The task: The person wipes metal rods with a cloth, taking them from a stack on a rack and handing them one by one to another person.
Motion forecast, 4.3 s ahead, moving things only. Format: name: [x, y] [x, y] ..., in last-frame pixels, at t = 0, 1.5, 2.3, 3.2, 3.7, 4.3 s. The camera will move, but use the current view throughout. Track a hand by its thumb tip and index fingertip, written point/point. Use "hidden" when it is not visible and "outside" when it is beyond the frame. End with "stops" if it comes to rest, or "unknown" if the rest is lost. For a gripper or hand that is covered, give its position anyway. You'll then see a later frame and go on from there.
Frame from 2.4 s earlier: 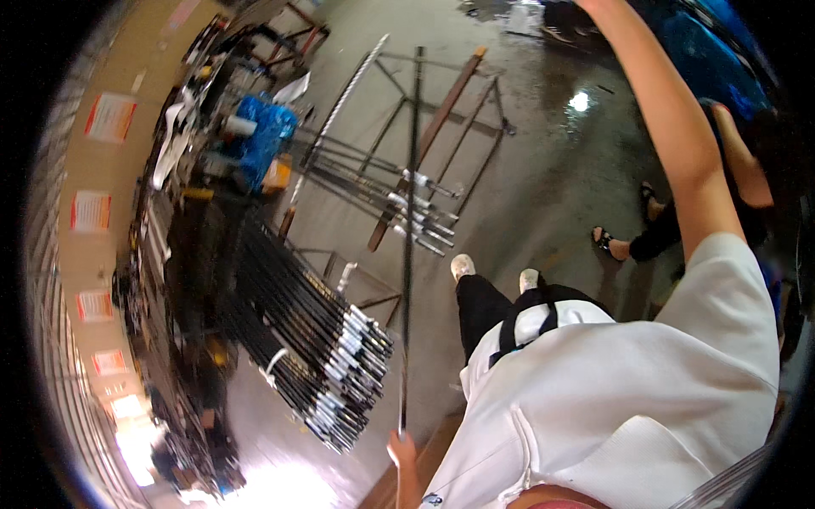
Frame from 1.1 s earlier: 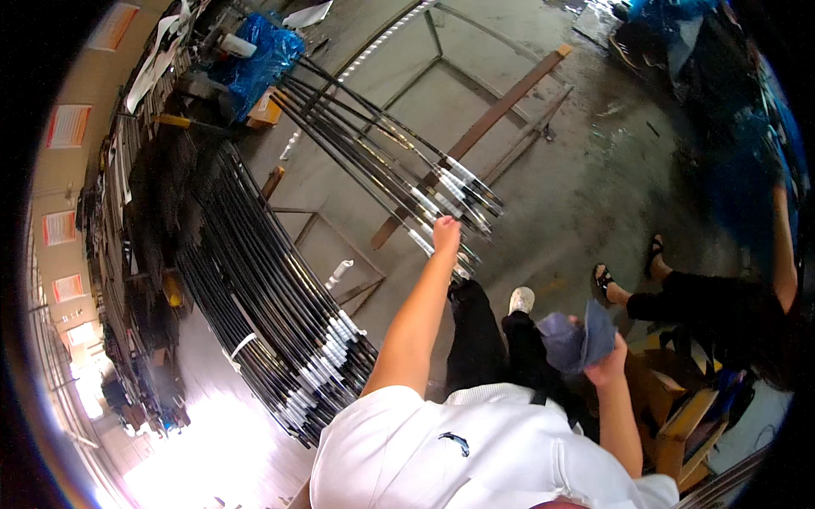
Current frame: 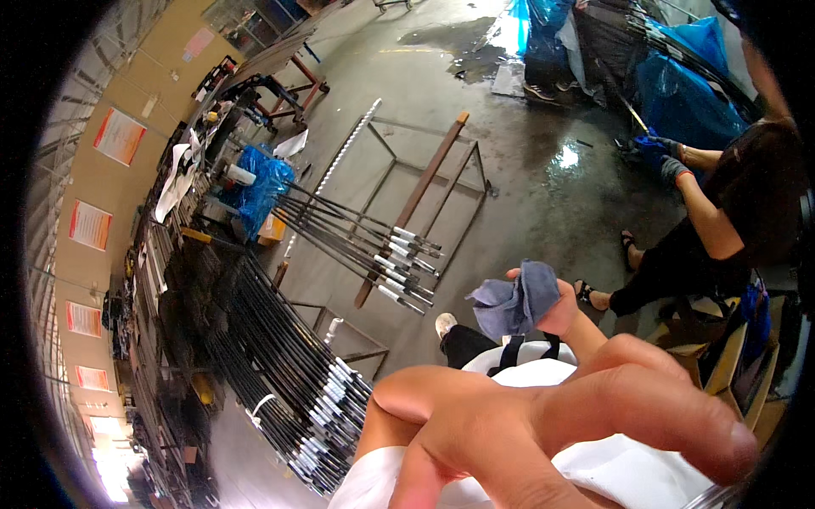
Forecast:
grey-blue cloth: [514, 300] [544, 298] [580, 316] [421, 281] [451, 165] [467, 122]
black rod with white band: hidden hidden [537, 126] [427, 155] [458, 223] [457, 251]
left hand: [391, 478]/[620, 452] [532, 242]/[542, 235] [597, 159]/[608, 156] [445, 301]/[427, 298] [415, 436]/[406, 435] [426, 452]/[422, 462]
right hand: [541, 275]/[512, 274] [570, 281]/[542, 275] [604, 305]/[585, 293] [421, 257]/[420, 249] [463, 124]/[463, 134] [474, 60]/[474, 82]

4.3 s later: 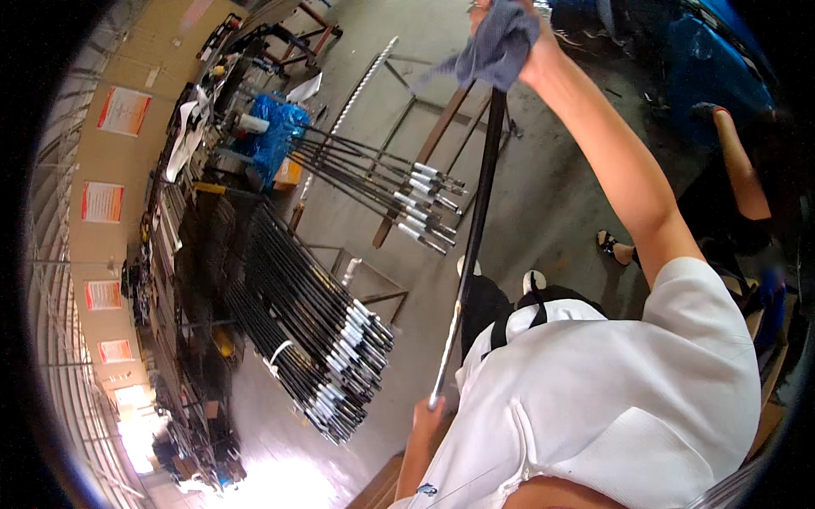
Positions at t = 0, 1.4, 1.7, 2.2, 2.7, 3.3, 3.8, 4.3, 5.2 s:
grey-blue cloth: [497, 46] [479, 83] [521, 162] [555, 247] [573, 280] [545, 225] [543, 221] [579, 246] [597, 221]
black rod with white band: [485, 185] [473, 225] [432, 253] [362, 195] [373, 186] hidden hidden hidden hidden
left hand: [443, 400]/[438, 410] [424, 401]/[420, 395] [419, 432]/[415, 432] [429, 221]/[435, 229] [456, 204]/[435, 206] [449, 210]/[437, 208] [466, 244]/[469, 248] [528, 149]/[550, 166] [532, 143]/[530, 143]
right hand: outside/[503, 4] [485, 32]/[477, 45] outside [565, 220]/[547, 226] [590, 262]/[575, 264] [571, 214]/[550, 210] [582, 211]/[551, 195] [610, 247]/[583, 226] [618, 211]/[599, 199]

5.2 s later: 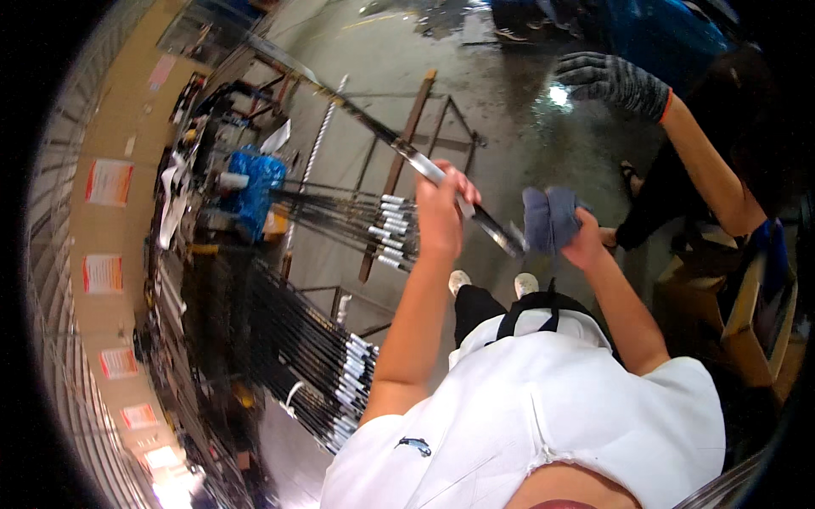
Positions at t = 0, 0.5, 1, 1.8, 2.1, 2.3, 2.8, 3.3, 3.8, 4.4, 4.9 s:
grey-blue cloth: [550, 219] [411, 265] [408, 98] [452, 37] [400, 102] [362, 158] [386, 245] [453, 238] [502, 234] [565, 276] [470, 230]
black rod with white band: [372, 125] [396, 131] [411, 188] [422, 234] [423, 254] [383, 263] [399, 233] [431, 267] [327, 233] [345, 224] hidden
left hand: [450, 167]/[451, 167] [432, 285]/[419, 278] [425, 413]/[421, 422] [429, 434]/[429, 441] [441, 426]/[438, 436] [436, 376]/[436, 391] [421, 364]/[418, 371] [448, 465]/[447, 469] [400, 268]/[402, 275] [418, 233]/[398, 233] [429, 222]/[447, 224]
right hand: [570, 204]/[548, 196] [390, 241]/[397, 236] [377, 55]/[386, 76] outside [318, 15]/[314, 37] [288, 99]/[287, 127] [367, 212]/[371, 222] outside [492, 210]/[493, 216] [559, 253]/[565, 261] [481, 209]/[467, 212]

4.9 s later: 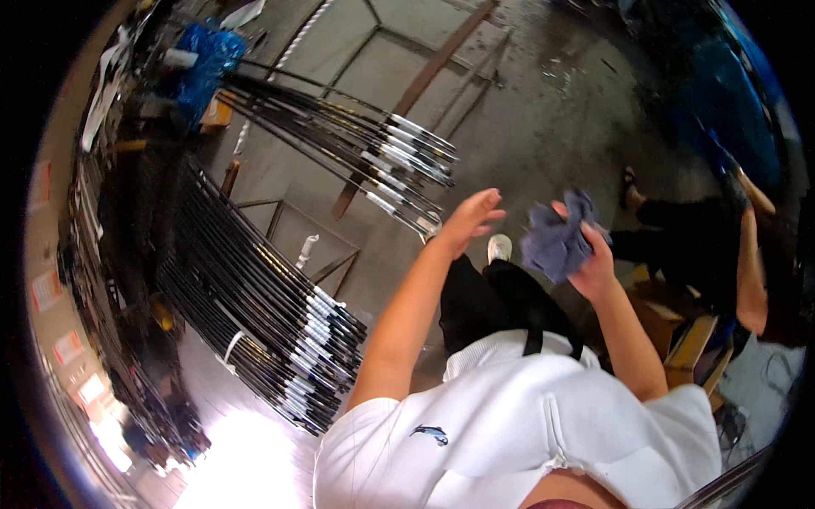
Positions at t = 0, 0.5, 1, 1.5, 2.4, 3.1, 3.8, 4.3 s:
grey-blue cloth: [558, 238] [555, 240] [582, 246] [616, 269] [625, 258] [545, 237] [696, 50] [714, 135]
black rod with white band: hidden hidden hidden hidden [651, 115] [570, 125] [561, 204] [556, 269]
left hand: [494, 195]/[498, 195] [528, 236]/[511, 246] [597, 272]/[596, 244] [652, 314]/[650, 305] [648, 229]/[642, 209] [471, 364]/[447, 369] [417, 415]/[411, 424] [435, 406]/[429, 418]
right hand: [585, 224]/[558, 212] [608, 232]/[600, 215] [588, 262]/[573, 253] [596, 272]/[589, 261] [611, 250]/[613, 243] [574, 176]/[549, 190] unknown

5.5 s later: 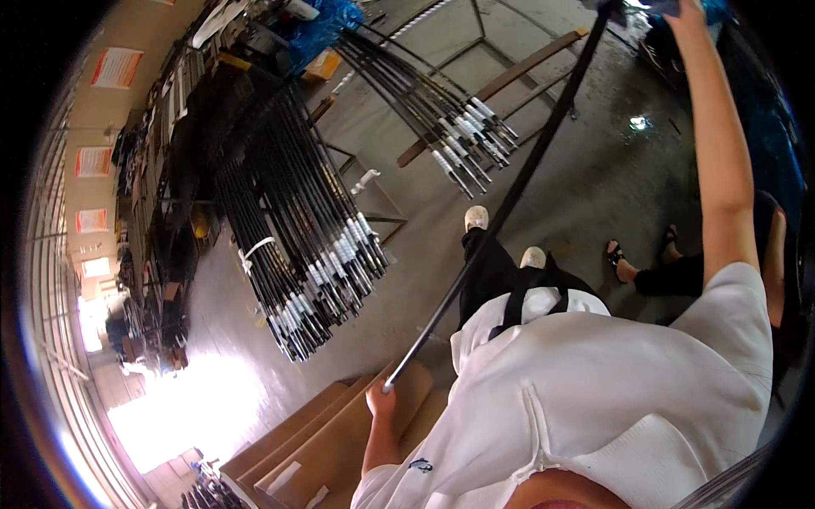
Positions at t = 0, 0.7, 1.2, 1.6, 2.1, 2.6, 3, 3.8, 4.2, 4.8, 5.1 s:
grey-blue cloth: [643, 8] [669, 142] [595, 232] [579, 252] [580, 219] [606, 249] [611, 248] [632, 277] [566, 131] [501, 168] [566, 77]
black rod with white band: [516, 191] [393, 113] [432, 79] [433, 83] hidden hidden hidden hidden hidden hidden hidden
black rod with white band: hidden hidden hidden hidden hidden hidden hidden [636, 65] [583, 50] [543, 63] [541, 107]
left hand: [390, 383]/[386, 391] [414, 222]/[411, 235] [496, 124]/[487, 134] [503, 140]/[486, 129] [500, 190]/[502, 202] [563, 204]/[565, 207] [583, 184]/[585, 196] [702, 137]/[700, 145] [568, 177]/[545, 132] [473, 240]/[442, 201] [407, 324]/[395, 309]
right hand: outside [690, 129]/[675, 124] [624, 221]/[608, 220] [612, 245]/[598, 242] [626, 222]/[606, 205] [622, 264]/[604, 242] [638, 263]/[622, 239] [650, 283]/[643, 255] [567, 142]/[560, 138] [506, 124]/[498, 140] [585, 33]/[574, 49]

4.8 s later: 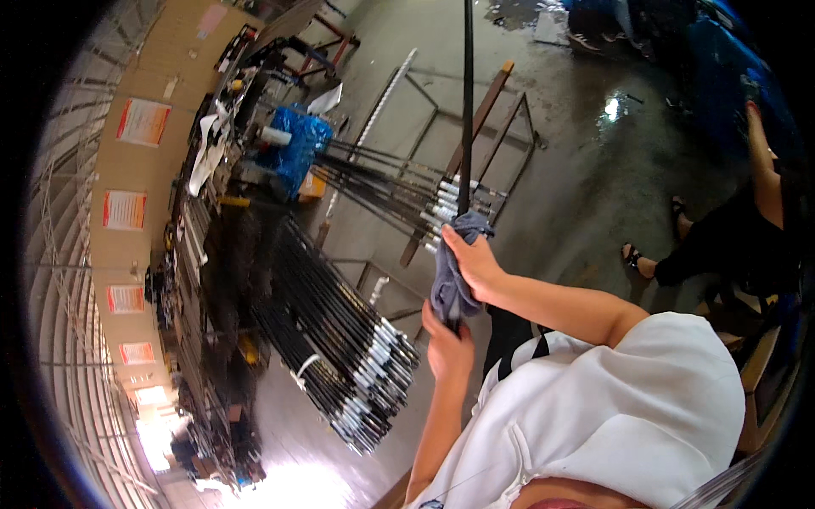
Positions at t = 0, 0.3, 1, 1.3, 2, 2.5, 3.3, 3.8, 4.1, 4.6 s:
grey-blue cloth: [456, 265] [484, 152] [444, 96] [406, 234] [453, 82] [436, 312] [455, 338] [469, 335] stops
black rod with white band: [467, 140] [484, 180] [471, 240] [426, 219] [477, 265] [386, 228] [316, 341] [320, 339] [319, 343] hidden
left hand: [461, 326]/[425, 304] [442, 402]/[428, 392] [467, 425]/[466, 437] [460, 335]/[464, 348] [477, 448]/[475, 450] [483, 333]/[472, 319] [354, 353]/[360, 358] [361, 367]/[358, 370] [360, 379]/[347, 374] [362, 377]/[351, 377]
right hand: [445, 226]/[447, 241] [481, 99]/[480, 119] outside/[456, 18] [392, 190]/[384, 210] outside/[419, 9] [417, 304]/[422, 302] [447, 331]/[446, 331] [464, 324]/[460, 323] [464, 322]/[463, 320] [468, 320]/[468, 318]

